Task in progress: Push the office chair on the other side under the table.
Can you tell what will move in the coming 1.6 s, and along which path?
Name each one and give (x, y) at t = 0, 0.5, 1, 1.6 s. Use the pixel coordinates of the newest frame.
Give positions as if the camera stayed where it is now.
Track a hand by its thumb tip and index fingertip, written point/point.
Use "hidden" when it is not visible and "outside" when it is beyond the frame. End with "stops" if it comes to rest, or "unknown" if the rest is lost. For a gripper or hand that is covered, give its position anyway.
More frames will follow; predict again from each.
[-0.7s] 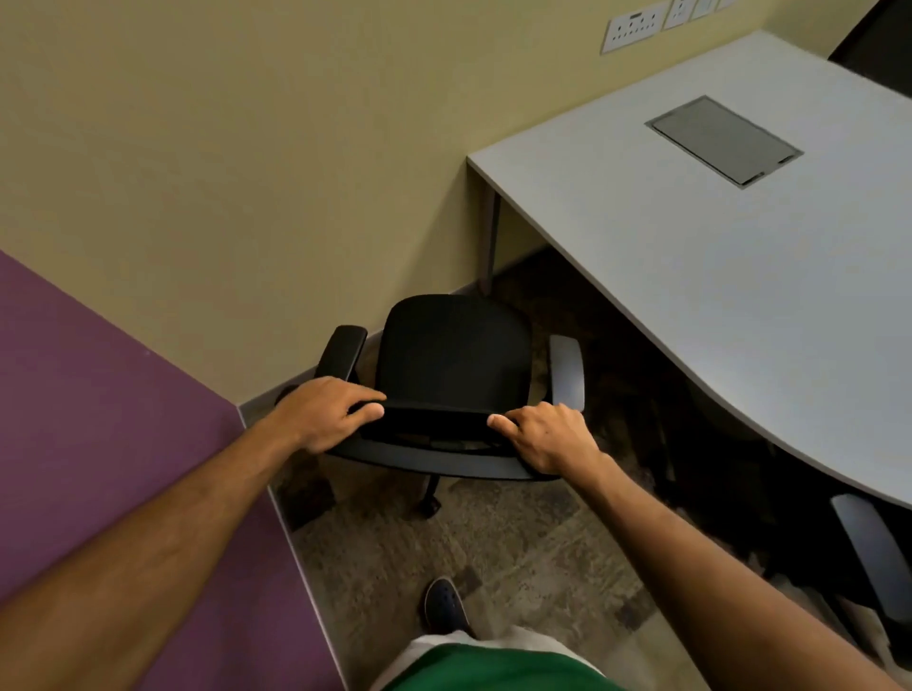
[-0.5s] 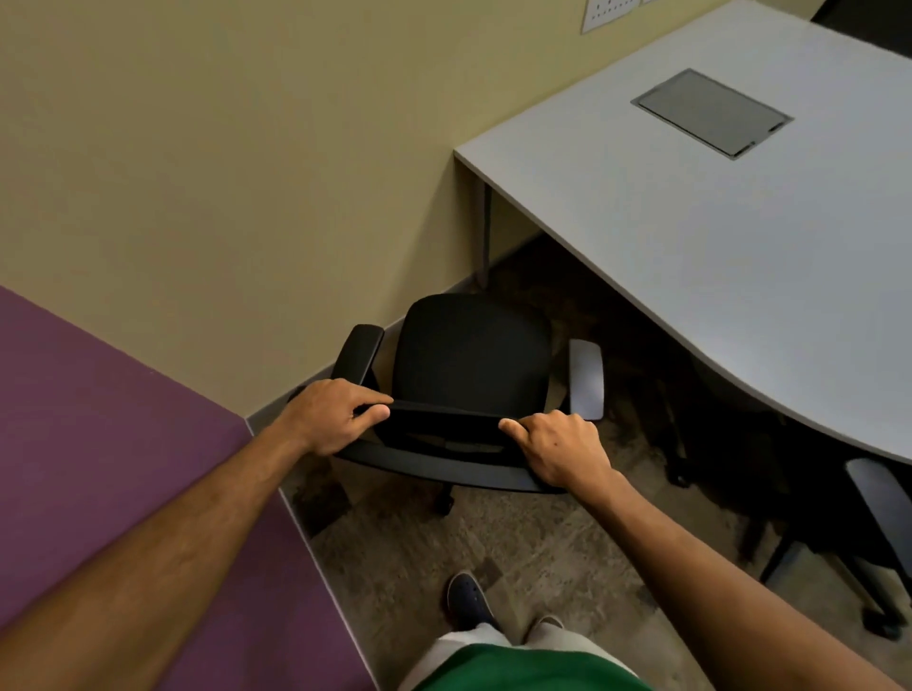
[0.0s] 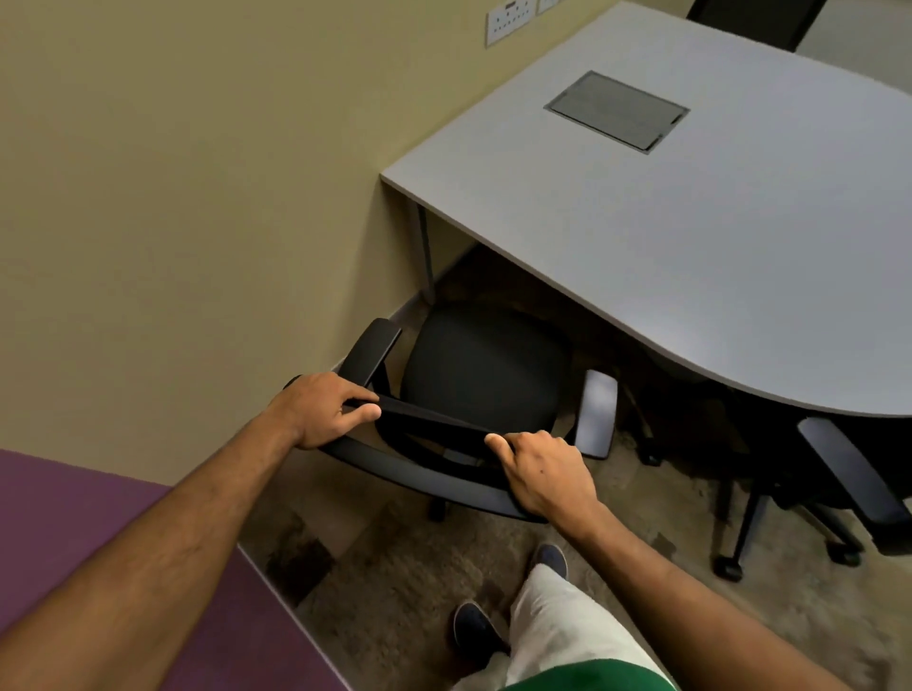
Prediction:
black office chair: (462, 413) (470, 314) (459, 231) (458, 182)
left hand: (379, 405)/(380, 395) (404, 297)/(407, 292) (422, 207)/(424, 210) (435, 149)/(438, 160)
right hand: (490, 433)/(503, 453) (492, 325)/(503, 351) (494, 233)/(507, 266) (498, 172)/(504, 209)

